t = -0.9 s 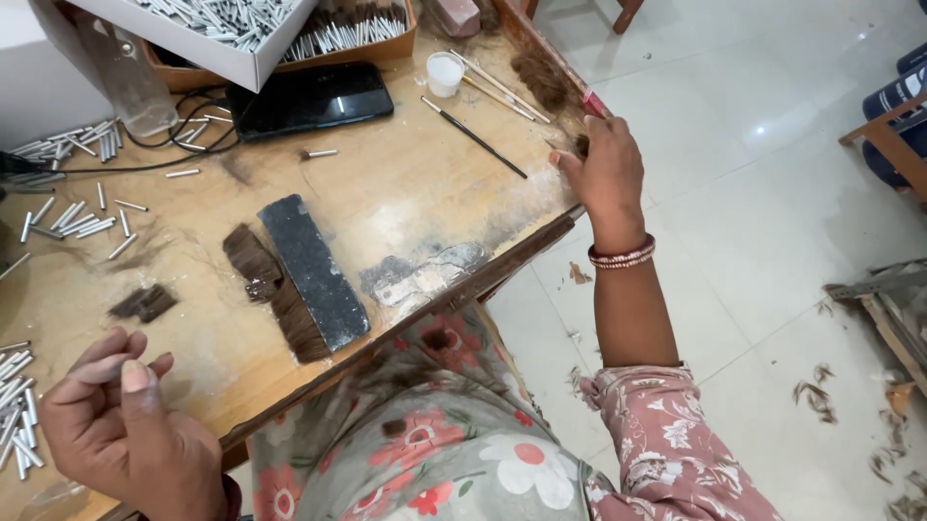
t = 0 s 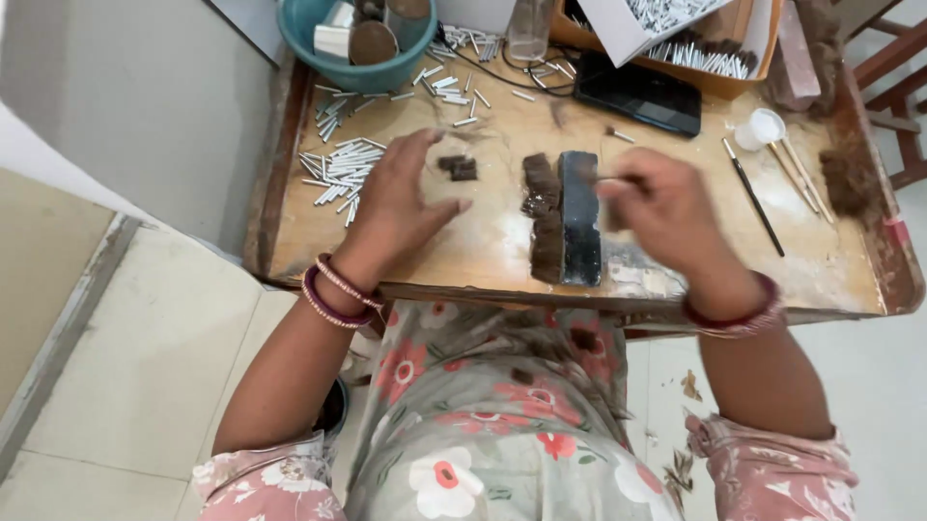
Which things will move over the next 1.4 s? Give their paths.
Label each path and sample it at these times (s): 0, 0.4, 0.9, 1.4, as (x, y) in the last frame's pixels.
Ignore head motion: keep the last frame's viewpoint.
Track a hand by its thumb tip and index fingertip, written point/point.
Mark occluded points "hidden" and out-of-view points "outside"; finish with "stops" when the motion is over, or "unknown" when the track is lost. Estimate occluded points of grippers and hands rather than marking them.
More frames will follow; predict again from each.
left hand: (455, 189)/(435, 129) (491, 192)/(471, 145) (474, 260)/(455, 221) (448, 297)/(409, 305)
right hand: (602, 185)/(612, 200) (564, 169)/(572, 129) (685, 211)/(695, 199) (706, 216)/(710, 216)

